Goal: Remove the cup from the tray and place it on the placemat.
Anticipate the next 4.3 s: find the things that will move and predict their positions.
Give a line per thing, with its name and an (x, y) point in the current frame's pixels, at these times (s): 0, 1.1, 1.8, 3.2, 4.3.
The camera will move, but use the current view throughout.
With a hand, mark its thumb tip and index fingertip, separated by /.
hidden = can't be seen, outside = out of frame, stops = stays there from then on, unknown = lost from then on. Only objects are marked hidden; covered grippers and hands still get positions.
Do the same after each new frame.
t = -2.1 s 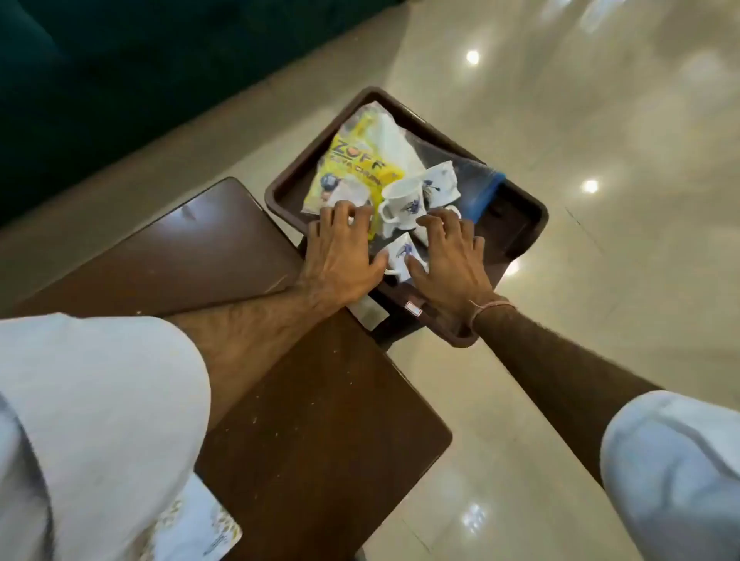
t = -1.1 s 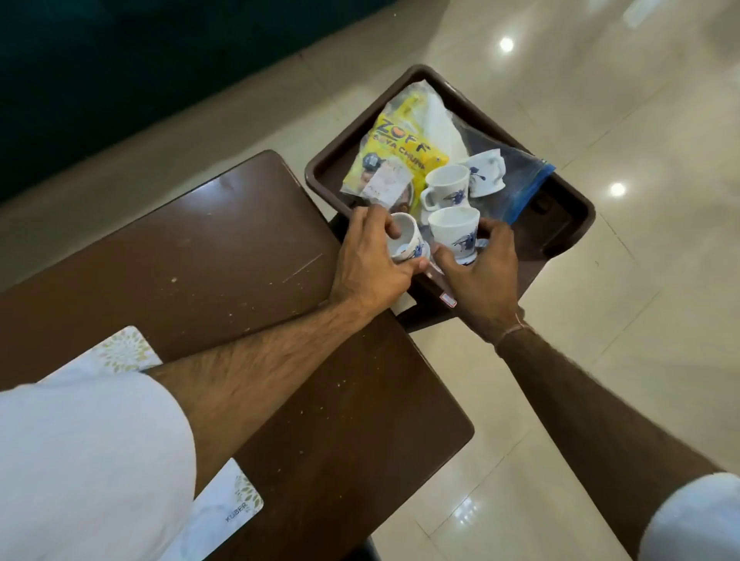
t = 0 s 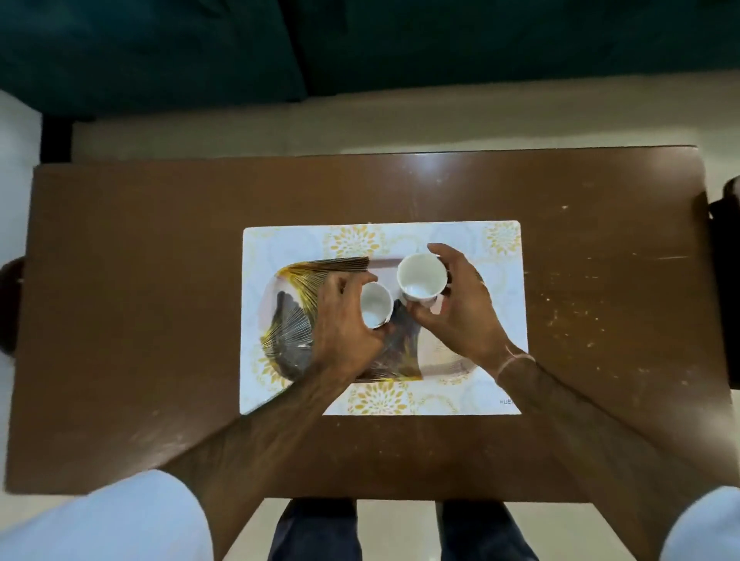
white cup with blue flowers: (373, 304) (351, 337) stops
white cup with blue flowers: (422, 278) (351, 295) (356, 298) stops
white cup with blue flowers: hidden hidden hidden outside (501, 297)
white cup with blue flowers: hidden hidden hidden outside (573, 321)
left hand: (399, 320)/(371, 279) (321, 351)/(326, 337) (379, 251)/(374, 228) outside (476, 316)/(528, 289)
right hand: (407, 304)/(430, 249) (356, 310)/(330, 280) (440, 243)/(440, 216) outside (555, 349)/(582, 298)

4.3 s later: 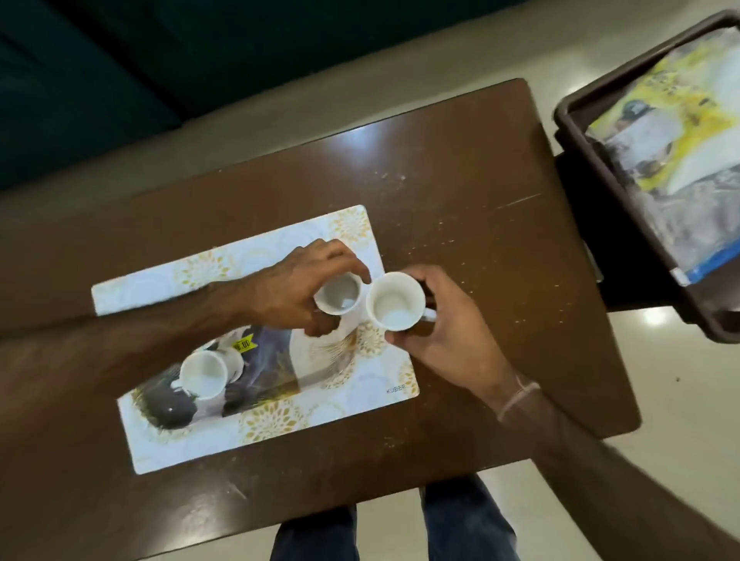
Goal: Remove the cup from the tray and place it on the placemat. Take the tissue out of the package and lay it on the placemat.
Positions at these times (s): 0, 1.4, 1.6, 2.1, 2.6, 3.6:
white cup with blue flowers: (203, 376) (203, 376) (203, 376) (220, 378) stops
white cup with blue flowers: (339, 294) (250, 315) stops
white cup with blue flowers: (397, 303) (256, 366) (256, 366) (263, 364) stops
left hand: (318, 320)/(364, 278) (210, 310)/(212, 284) (185, 361)/(184, 335) (211, 363)/(209, 346) (214, 328)/(203, 301) (683, 196)/(677, 169)
right hand: (385, 337)/(398, 278) (271, 389)/(270, 328) (256, 370)/(242, 330) (262, 351)/(255, 335) (231, 340)/(246, 305) (718, 180)/(719, 175)

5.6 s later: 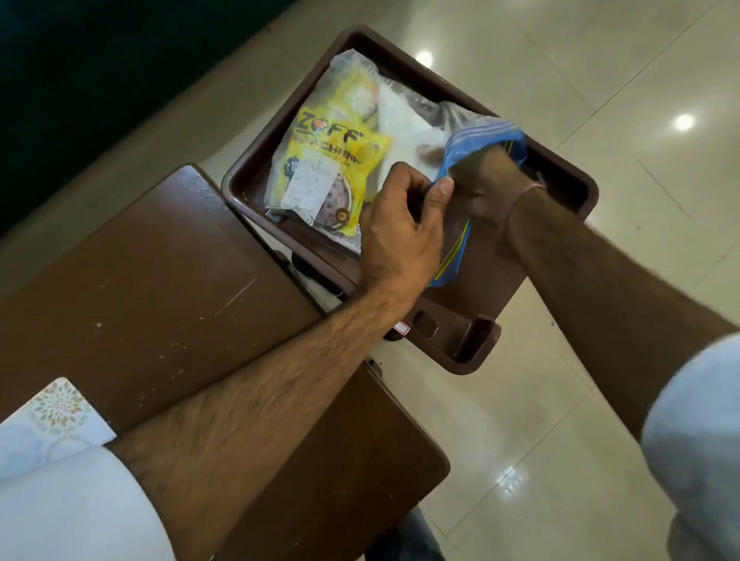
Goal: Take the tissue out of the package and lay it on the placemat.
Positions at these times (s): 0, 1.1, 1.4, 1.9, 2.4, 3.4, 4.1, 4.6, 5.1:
white folded tissue: (407, 136) (308, 359) (177, 455) outside outside outside (83, 548) (92, 551) (76, 533)
clear plastic bag with blue zip: (393, 162) (417, 163) stops
left hand: (442, 178)/(426, 201) (306, 382)/(280, 354) (182, 463)/(150, 451) outside outside outside outside outside outside
right hand: (437, 161)/(421, 152) (319, 364)/(350, 300) (192, 459)/(165, 430) outside/(58, 559) outside (40, 520)/(35, 516) (33, 522)/(22, 526) (47, 538)/(32, 536) outside

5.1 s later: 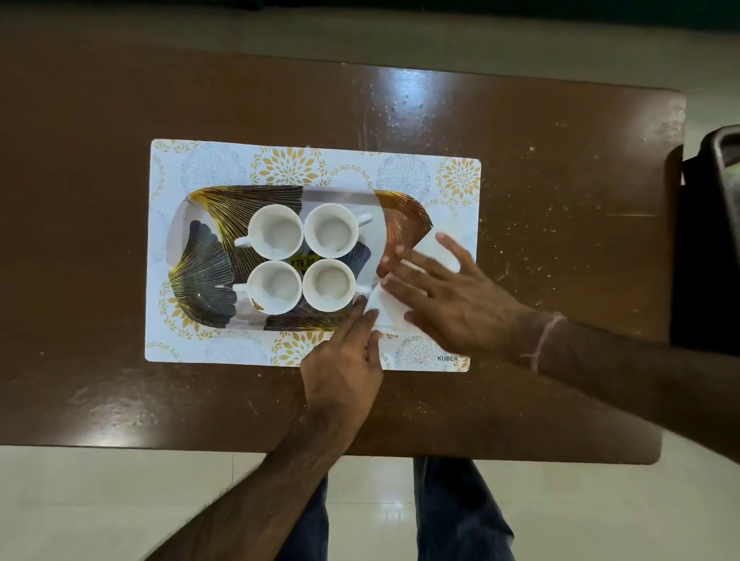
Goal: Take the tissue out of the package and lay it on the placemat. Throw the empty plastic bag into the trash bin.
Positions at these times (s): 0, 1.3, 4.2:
left hand: (376, 338)/(373, 316) (596, 244)/(599, 190) outside
right hand: (410, 314)/(391, 278) (647, 213)/(650, 184) outside

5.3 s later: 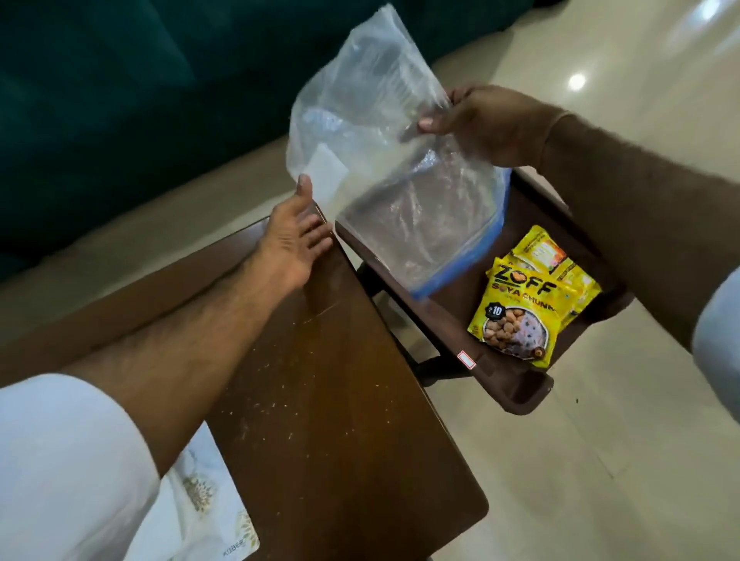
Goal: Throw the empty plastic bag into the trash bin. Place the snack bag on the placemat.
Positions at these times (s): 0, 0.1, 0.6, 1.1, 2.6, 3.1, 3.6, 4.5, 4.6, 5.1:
clear plastic bag with blue zip: (399, 168) (366, 120) hidden hidden outside outside outside outside outside hidden
left hand: (320, 179)/(316, 203) (301, 171)/(320, 196) outside unknown
right hand: (424, 137)/(412, 142) (397, 102)/(386, 104) unknown

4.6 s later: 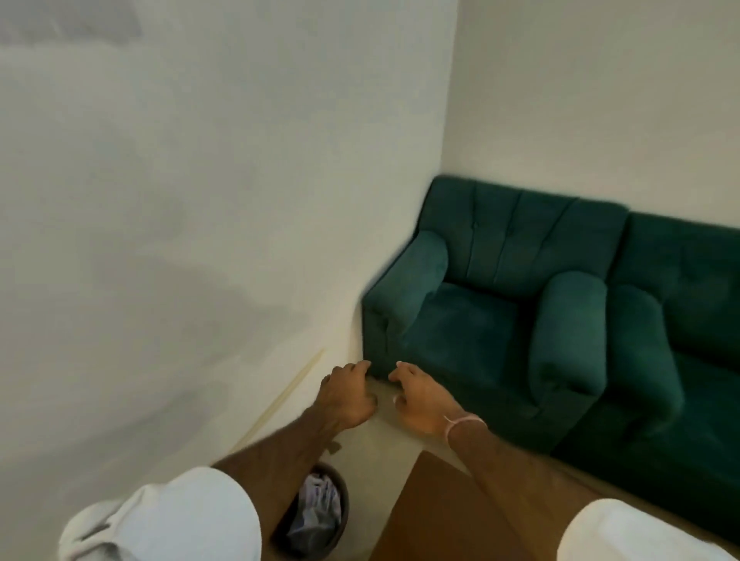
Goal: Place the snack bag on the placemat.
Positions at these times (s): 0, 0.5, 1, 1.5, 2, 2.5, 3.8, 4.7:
left hand: (375, 392)/(365, 359) (692, 358)/(644, 270) outside outside outside unknown
right hand: (401, 397)/(392, 372) outside outside outside unknown

